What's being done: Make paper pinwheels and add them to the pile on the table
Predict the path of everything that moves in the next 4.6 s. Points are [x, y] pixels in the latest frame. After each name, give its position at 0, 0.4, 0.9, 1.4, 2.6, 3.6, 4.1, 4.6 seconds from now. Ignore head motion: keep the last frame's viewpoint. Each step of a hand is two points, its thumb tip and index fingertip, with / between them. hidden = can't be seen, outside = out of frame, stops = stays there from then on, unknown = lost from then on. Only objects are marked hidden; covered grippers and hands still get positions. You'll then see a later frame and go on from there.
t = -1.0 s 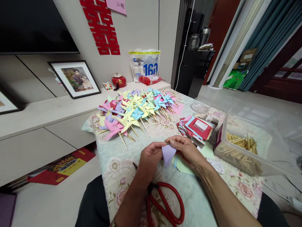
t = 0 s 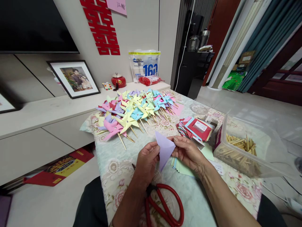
purple pinwheel paper: [166, 149] [166, 150] [168, 152] [169, 157] [170, 149] [165, 150] [162, 148] [161, 147]
right hand: [172, 140]/[167, 140] [174, 141]/[167, 141] [171, 144]/[166, 142] [169, 154]/[163, 142] [171, 146]/[169, 137] [168, 145]/[167, 140] [170, 142]/[168, 141] [168, 147]/[168, 141]

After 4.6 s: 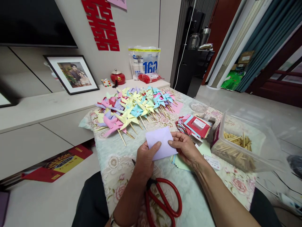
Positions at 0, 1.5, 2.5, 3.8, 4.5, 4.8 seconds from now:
purple pinwheel paper: [161, 143] [153, 139] [156, 137] [160, 139] [165, 145] [166, 148]
left hand: [162, 141]/[160, 137] [157, 139]/[154, 138] [158, 141]/[157, 144] [162, 144]/[162, 152] [164, 147]/[162, 153] [166, 149]/[163, 157]
right hand: [167, 143]/[167, 137] [165, 147]/[158, 148] [162, 147]/[163, 151] [164, 145]/[167, 150] [175, 136]/[174, 124] [168, 149]/[167, 129]

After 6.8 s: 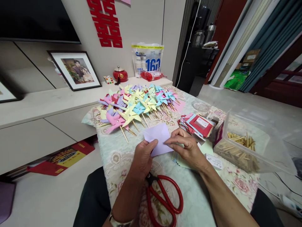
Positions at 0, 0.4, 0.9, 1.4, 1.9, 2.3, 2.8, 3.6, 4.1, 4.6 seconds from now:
purple pinwheel paper: [159, 139] [158, 139] [160, 139] [161, 141] [162, 140] [162, 140] [167, 147] [172, 147] [172, 146] [174, 143]
left hand: [160, 140]/[159, 138] [161, 141]/[160, 139] [163, 143]/[162, 140] [165, 145]/[164, 143] [166, 146]/[165, 143] [166, 146]/[166, 144] [168, 149]/[168, 147] [167, 149]/[165, 150] [167, 149]/[169, 148] [170, 133]/[169, 140]
right hand: [169, 144]/[164, 143] [169, 148]/[163, 148] [168, 147]/[167, 150] [170, 147]/[169, 151] [170, 147]/[169, 151] [169, 147]/[169, 151] [176, 136]/[175, 125] [172, 150]/[167, 130] [172, 150]/[167, 129] [174, 146]/[172, 126]

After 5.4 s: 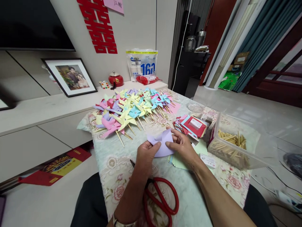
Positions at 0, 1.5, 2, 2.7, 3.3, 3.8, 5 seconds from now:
purple pinwheel paper: [162, 144] [156, 145] [157, 145] [158, 144] [157, 145] [161, 152] [168, 141]
left hand: [163, 142]/[162, 139] [159, 145]/[159, 143] [161, 146]/[160, 144] [161, 147]/[161, 145] [161, 147]/[161, 145] [160, 154]/[161, 155] [172, 144]/[169, 139]
right hand: [166, 143]/[165, 128] [163, 149]/[164, 152] [164, 148]/[164, 151] [165, 148]/[165, 151] [164, 144]/[166, 146] [164, 151]/[162, 130] [169, 141]/[170, 124]

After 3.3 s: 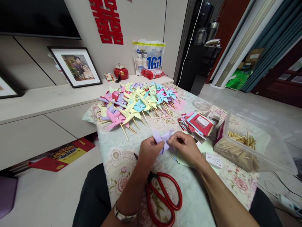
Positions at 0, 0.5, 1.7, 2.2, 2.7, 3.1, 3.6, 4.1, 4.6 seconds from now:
purple pinwheel paper: [163, 141] [167, 148] [174, 137] [170, 140] [161, 139] [159, 138] [160, 140] stops
left hand: [167, 143]/[166, 141] [166, 150]/[166, 151] [179, 140]/[175, 135] [172, 139]/[170, 136] [163, 138]/[163, 136] [160, 137]/[160, 136] [164, 140]/[164, 137] [166, 142]/[165, 139] [166, 142]/[166, 139]
right hand: [170, 140]/[171, 143] [170, 147]/[168, 125] [176, 137]/[177, 120] [171, 140]/[171, 125] [170, 141]/[170, 126] [169, 144]/[164, 142] [166, 146]/[166, 147] [169, 145]/[168, 147] [169, 145]/[168, 148]

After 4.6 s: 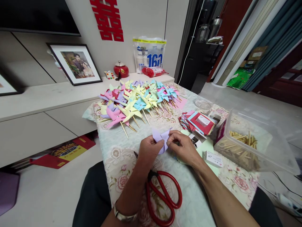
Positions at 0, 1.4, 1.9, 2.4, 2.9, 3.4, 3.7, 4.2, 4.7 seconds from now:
purple pinwheel paper: [162, 139] [162, 137] [162, 136] [162, 137] [165, 137] [174, 135] stops
left hand: [166, 141]/[166, 138] [164, 137]/[163, 135] [164, 137]/[162, 137] [164, 137]/[163, 139] [168, 135]/[167, 137] [177, 134]/[175, 137] [177, 136]/[177, 137] stops
right hand: [169, 144]/[168, 146] [195, 135]/[195, 141] [198, 140]/[195, 143] [196, 140]/[194, 144] [198, 142]/[191, 143] [197, 141]/[191, 143] [197, 141]/[190, 143] [197, 141]/[191, 143] [197, 141]/[193, 143]

